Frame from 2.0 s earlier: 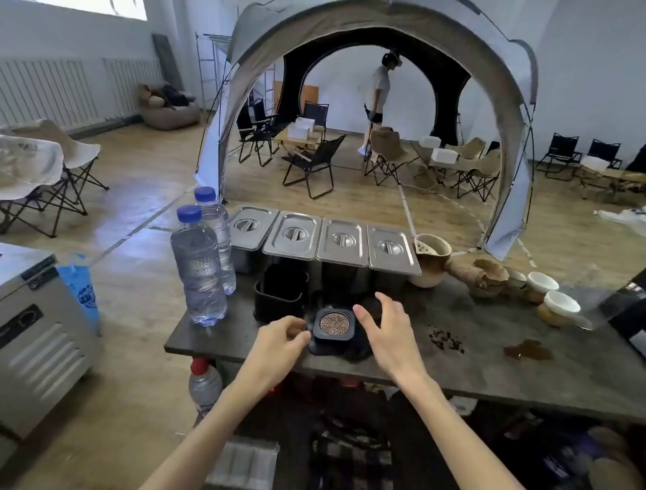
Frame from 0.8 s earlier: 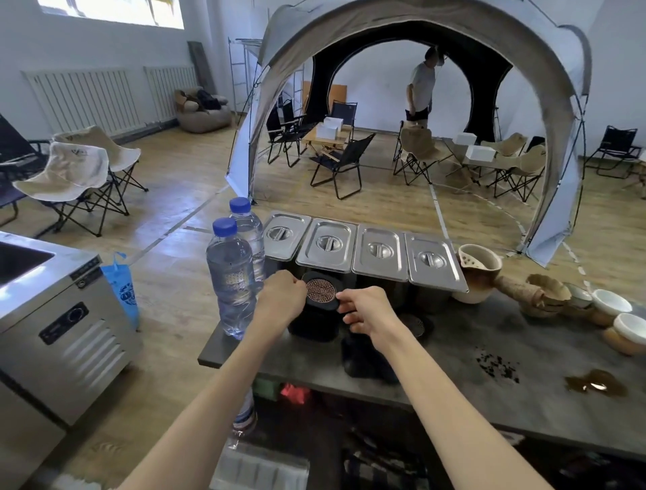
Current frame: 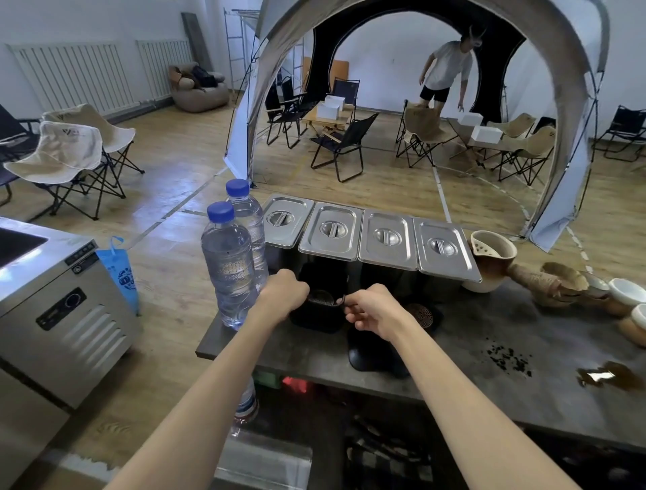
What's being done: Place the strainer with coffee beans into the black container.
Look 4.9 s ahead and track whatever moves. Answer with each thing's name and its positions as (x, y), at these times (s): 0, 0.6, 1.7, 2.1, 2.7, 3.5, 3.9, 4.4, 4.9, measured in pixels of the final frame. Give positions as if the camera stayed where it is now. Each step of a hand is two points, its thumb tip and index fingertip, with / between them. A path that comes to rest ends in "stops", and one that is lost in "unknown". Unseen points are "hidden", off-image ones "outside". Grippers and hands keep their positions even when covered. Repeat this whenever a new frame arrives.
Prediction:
black square strainer with round patterned center: (398, 361) (398, 361) (396, 329) (374, 267) (329, 276) (322, 299) stops
left hand: (298, 292)/(295, 292) (349, 285)/(347, 299) (378, 320)/(376, 333) (350, 255)/(352, 264) (311, 270)/(312, 267) (297, 292)/(293, 292) (303, 278)/(295, 275) (345, 347)/(349, 352) (347, 351)/(348, 352)
right hand: (342, 304)/(343, 306) (397, 307)/(400, 314) (412, 326)/(418, 333) (401, 262)/(396, 274) (349, 282)/(352, 274) (341, 303)/(349, 300) (358, 305)/(361, 305) (400, 343)/(399, 344) (399, 353)/(394, 351)

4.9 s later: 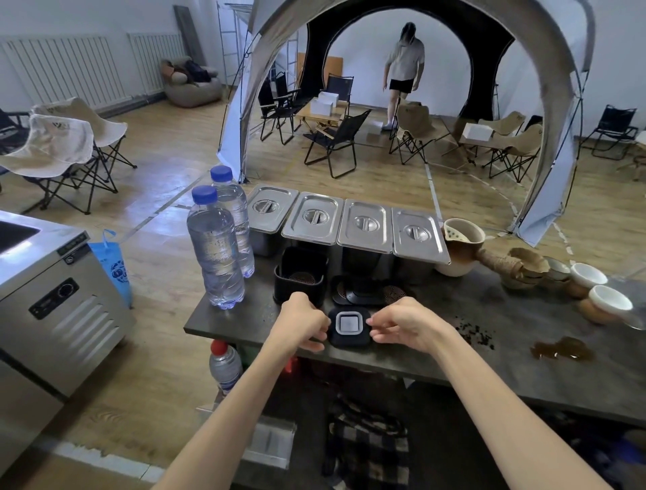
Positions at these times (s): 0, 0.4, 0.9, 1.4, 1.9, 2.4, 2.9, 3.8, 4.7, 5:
black square strainer with round patterned center: (349, 325) (350, 322) (326, 250) (302, 261) (302, 276) stops
black square strainer with round patterned center: (361, 292) (361, 292) (361, 292) hidden hidden hidden hidden (375, 285) (380, 256) (335, 246)
left hand: (324, 325)/(326, 327) (330, 320)/(329, 327) (304, 232)/(308, 244) (285, 254)/(286, 250) (283, 271)/(282, 273) (289, 258)/(287, 264) (371, 280)/(368, 284) (351, 285)/(355, 288) (355, 244)/(357, 253) (316, 241)/(314, 239)
right hand: (372, 328)/(369, 326) (371, 326)/(368, 323) (351, 241)/(347, 246) (317, 265)/(322, 265) (318, 282)/(328, 277) (339, 280)/(339, 278) (420, 302)/(422, 303) (385, 286)/(386, 286) (395, 251)/(392, 253) (352, 253)/(357, 245)

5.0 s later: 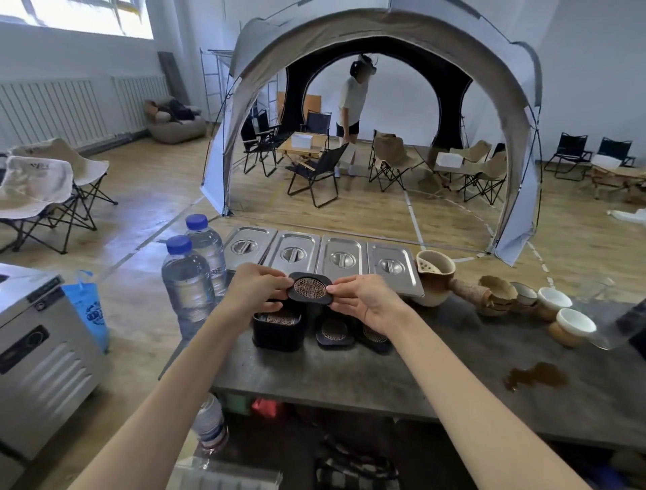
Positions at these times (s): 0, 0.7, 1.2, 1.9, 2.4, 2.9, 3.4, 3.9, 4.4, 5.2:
black square strainer with round patterned center: (309, 289) (276, 306) (279, 315) (283, 315) (283, 315) (283, 315) (283, 315) (283, 315) hidden hidden
black square strainer with round patterned center: (376, 335) (376, 335) (376, 335) (376, 334) (377, 332) (387, 330) (369, 304) (294, 296) (279, 303) (278, 312)
left hand: (291, 283)/(290, 280) (258, 299)/(254, 288) (257, 307)/(256, 306) (294, 291)/(294, 296) (357, 330)/(355, 326) (364, 326)/(364, 328) (350, 298)/(349, 307) (274, 292)/(274, 303) (258, 299)/(254, 305) (259, 297)/(256, 297)
right hand: (327, 293)/(331, 284) (292, 311)/(299, 306) (294, 320)/(305, 312) (341, 319)/(344, 319) (392, 339)/(394, 340) (404, 331)/(404, 331) (385, 308)/(388, 308) (311, 301)/(311, 300) (298, 307)/(303, 303) (323, 317)/(325, 313)

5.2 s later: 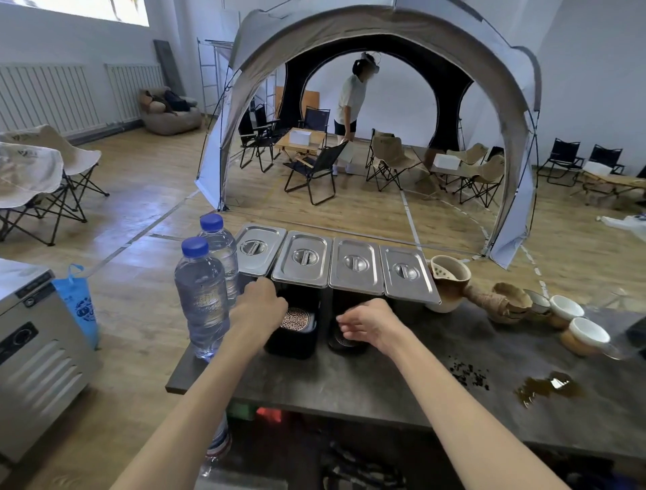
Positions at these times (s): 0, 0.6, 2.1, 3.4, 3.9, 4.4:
black square strainer with round patterned center: (345, 338) (352, 338) (303, 306) (295, 318) stops
left hand: (272, 303)/(268, 302) (335, 329)/(341, 331) (280, 306)/(288, 312) (273, 308)/(268, 302) (273, 310)/(268, 313) (274, 309)/(265, 309)
right hand: (338, 324)/(340, 320) (371, 339)/(370, 340) (323, 307)/(326, 309) (307, 320)/(321, 314) stops

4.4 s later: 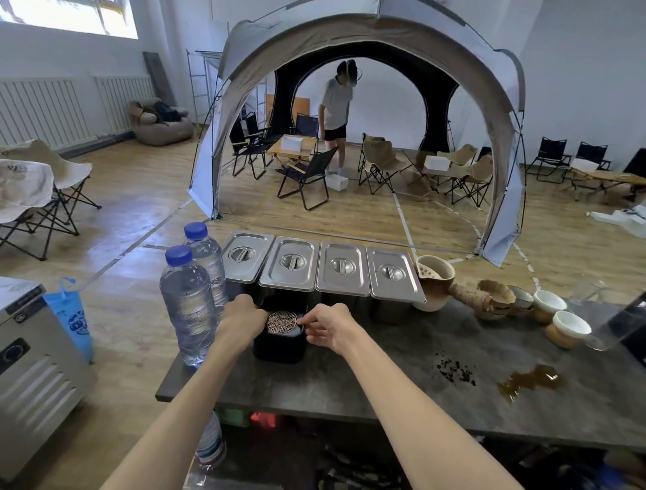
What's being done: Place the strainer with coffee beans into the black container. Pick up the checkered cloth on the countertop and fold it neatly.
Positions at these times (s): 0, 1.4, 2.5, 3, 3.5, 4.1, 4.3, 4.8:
checkered cloth: (357, 472) (357, 472) outside outside outside outside (423, 472) (472, 428)
left hand: (262, 314)/(254, 314) (341, 438)/(344, 445) outside outside outside (421, 483)/(416, 469) (451, 475)/(435, 455) (520, 424)/(504, 404)
right hand: (296, 326)/(305, 320) (424, 412)/(420, 410) outside outside outside outside/(507, 477) outside/(526, 460) (617, 460)/(594, 415)

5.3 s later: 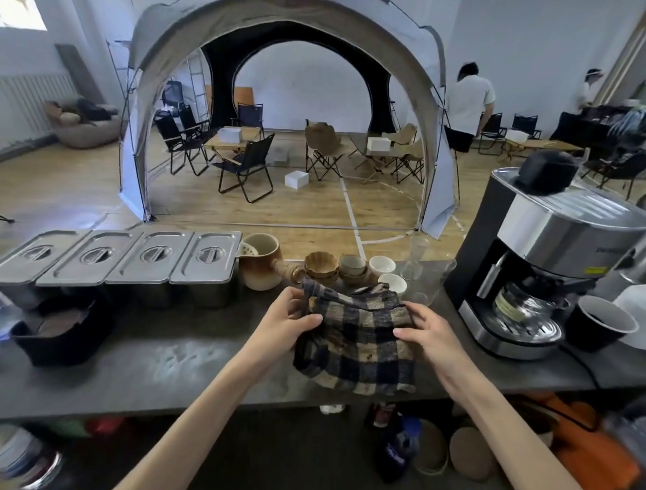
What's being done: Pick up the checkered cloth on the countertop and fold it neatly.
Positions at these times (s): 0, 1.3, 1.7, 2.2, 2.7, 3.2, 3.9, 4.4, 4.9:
checkered cloth: (355, 336) (337, 346) (327, 346) (295, 346) (241, 350) (240, 351) (152, 360) (198, 358) (273, 361)
left hand: (320, 315)/(317, 300) (310, 345)/(317, 310) (301, 348)/(308, 313) (270, 349)/(280, 312) (222, 353)/(233, 315) (222, 336)/(218, 312) (133, 359)/(139, 334) (184, 345)/(187, 326) (249, 347)/(255, 338)
right hand: (394, 333)/(393, 304) (369, 344)/(363, 312) (363, 345)/(356, 315) (334, 345)/(330, 316) (286, 348)/(288, 318) (286, 339)/(290, 315) (210, 351)/(208, 321) (253, 351)/(252, 324) (323, 356)/(325, 338)

